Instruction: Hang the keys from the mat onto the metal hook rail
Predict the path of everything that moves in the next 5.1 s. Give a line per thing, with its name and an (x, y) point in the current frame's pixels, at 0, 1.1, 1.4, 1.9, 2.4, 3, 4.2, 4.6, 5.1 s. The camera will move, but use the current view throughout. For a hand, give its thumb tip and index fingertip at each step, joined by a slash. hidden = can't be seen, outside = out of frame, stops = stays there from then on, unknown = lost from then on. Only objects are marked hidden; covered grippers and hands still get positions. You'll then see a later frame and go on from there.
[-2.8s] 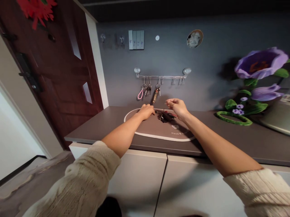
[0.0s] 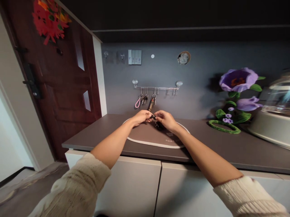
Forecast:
small black-headed key: (154, 118) (159, 112) (160, 102) (159, 96) (158, 98) stops
left hand: (152, 115)/(153, 117) (152, 116)/(154, 117) (151, 115)/(153, 117) (151, 115)/(153, 117) (151, 115)/(153, 117) (153, 116)/(154, 118) (159, 121)/(160, 122) (159, 124)/(159, 126) (160, 124)/(158, 126)
right hand: (155, 118)/(154, 115) (161, 108)/(160, 109) (162, 99)/(162, 99) (162, 93)/(160, 94) (161, 95)/(159, 95) (161, 97)/(160, 96) (166, 115)/(166, 114) (166, 120)/(165, 120) (166, 121)/(164, 121)

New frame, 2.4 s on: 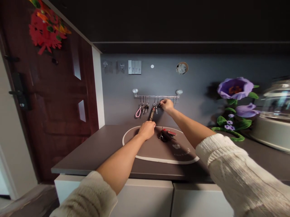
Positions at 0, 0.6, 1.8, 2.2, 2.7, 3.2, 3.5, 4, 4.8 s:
keys with red strap: (170, 133) (170, 133) (170, 133) (170, 133) (170, 133) (169, 133) (168, 133) (165, 135) (164, 135)
car key with brown leather fob: (164, 137) (164, 137) (164, 137) (164, 137) (164, 137) (161, 138) (159, 137) stops
left hand: (154, 125)/(155, 127) (155, 126)/(156, 128) (163, 131)/(163, 133) (164, 135)/(163, 137) (164, 135)/(162, 137) (159, 134)/(157, 136) (154, 133)/(153, 135) stops
right hand: (161, 103)/(160, 104) (161, 105)/(160, 104) (169, 124)/(169, 123) (170, 129)/(169, 130) (170, 131)/(168, 132) (171, 131)/(168, 132) (170, 131)/(168, 131) (163, 133)/(162, 133) (162, 134)/(161, 135)

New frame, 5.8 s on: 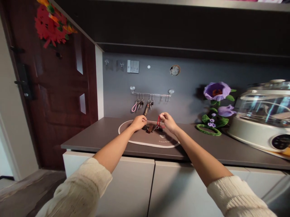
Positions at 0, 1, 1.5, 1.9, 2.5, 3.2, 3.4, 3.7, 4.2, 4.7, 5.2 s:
keys with red strap: (159, 122) (163, 112) (162, 107) (162, 107) (160, 104) (160, 104) (160, 103) (160, 104) stops
left hand: (145, 122)/(147, 121) (151, 117)/(149, 114) (150, 116)/(148, 114) (150, 116)/(148, 114) (149, 115)/(147, 114) (149, 115)/(146, 113) (149, 115)/(146, 113) (149, 115)/(146, 113) stops
right hand: (160, 115)/(161, 117) (163, 104)/(163, 104) (163, 103)/(163, 101) (163, 102)/(164, 101) (162, 99)/(161, 98) (163, 99)/(162, 98) (162, 99)/(161, 99) (162, 100)/(161, 101) (159, 103)/(158, 101) (149, 114)/(150, 114) (149, 115)/(150, 116)

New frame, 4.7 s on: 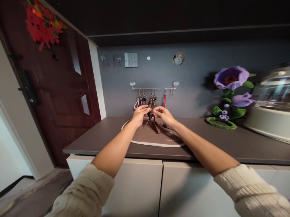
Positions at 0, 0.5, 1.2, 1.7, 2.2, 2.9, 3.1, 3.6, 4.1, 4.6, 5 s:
car key with brown leather fob: (154, 122) (154, 123) (164, 112) (172, 104) (168, 104) (167, 106) stops
left hand: (151, 109)/(148, 106) (152, 110)/(149, 108) (152, 115)/(153, 117) (154, 116)/(154, 119) (154, 116)/(153, 119) (153, 116)/(153, 119) (153, 116)/(153, 119) (154, 117)/(154, 119) (156, 120)/(156, 121) (156, 125)/(157, 124) (157, 124)/(158, 122)
right hand: (153, 111)/(154, 111) (153, 112)/(154, 113) (166, 100)/(167, 103) (171, 93)/(171, 94) (170, 94)/(169, 95) (169, 96)/(168, 98) (169, 97)/(168, 99) (171, 101)/(170, 102) (165, 119)/(166, 119) (162, 126)/(162, 126) (161, 122)/(162, 123)

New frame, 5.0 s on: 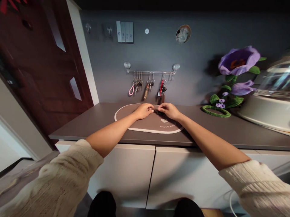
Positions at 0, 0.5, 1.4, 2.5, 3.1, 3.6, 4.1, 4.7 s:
key bunch with grey tag: (158, 112) (159, 112) (160, 105) (171, 86) stops
small keys with red tag: (165, 105) (165, 105) (165, 105) (165, 105) (165, 105) (165, 105) (165, 105) (153, 111)
left hand: (153, 111)/(154, 109) (156, 108)/(155, 109) (155, 103)/(155, 104) (155, 107)/(155, 109) (154, 107)/(155, 109) (154, 106)/(154, 108) (152, 106)/(153, 107) (150, 108)/(152, 108)
right hand: (157, 109)/(158, 110) (157, 105)/(158, 107) (162, 100)/(162, 101) (172, 80)/(173, 80) (173, 84)/(173, 84) (173, 88)/(174, 87) (166, 97)/(166, 98) (153, 113)/(154, 114)

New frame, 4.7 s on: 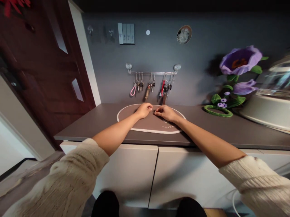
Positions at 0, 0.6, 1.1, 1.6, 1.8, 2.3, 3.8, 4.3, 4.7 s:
small keys with red tag: (156, 112) (156, 111) (155, 107) (155, 106) (155, 105) (161, 102) (176, 88) (174, 85) (174, 85)
left hand: (152, 109)/(153, 108) (154, 111)/(155, 111) (152, 105)/(154, 107) (152, 101)/(153, 103) (153, 101)/(154, 102) (155, 102)/(155, 104) (152, 105)/(153, 107) (150, 104)/(150, 104) (150, 107)/(140, 87)
right hand: (155, 113)/(155, 115) (157, 112)/(156, 113) (157, 106)/(156, 107) (157, 104)/(157, 104) (157, 103)/(156, 103) (163, 97)/(162, 99) (175, 85)/(176, 86) (173, 98)/(174, 98) (162, 107)/(171, 91)

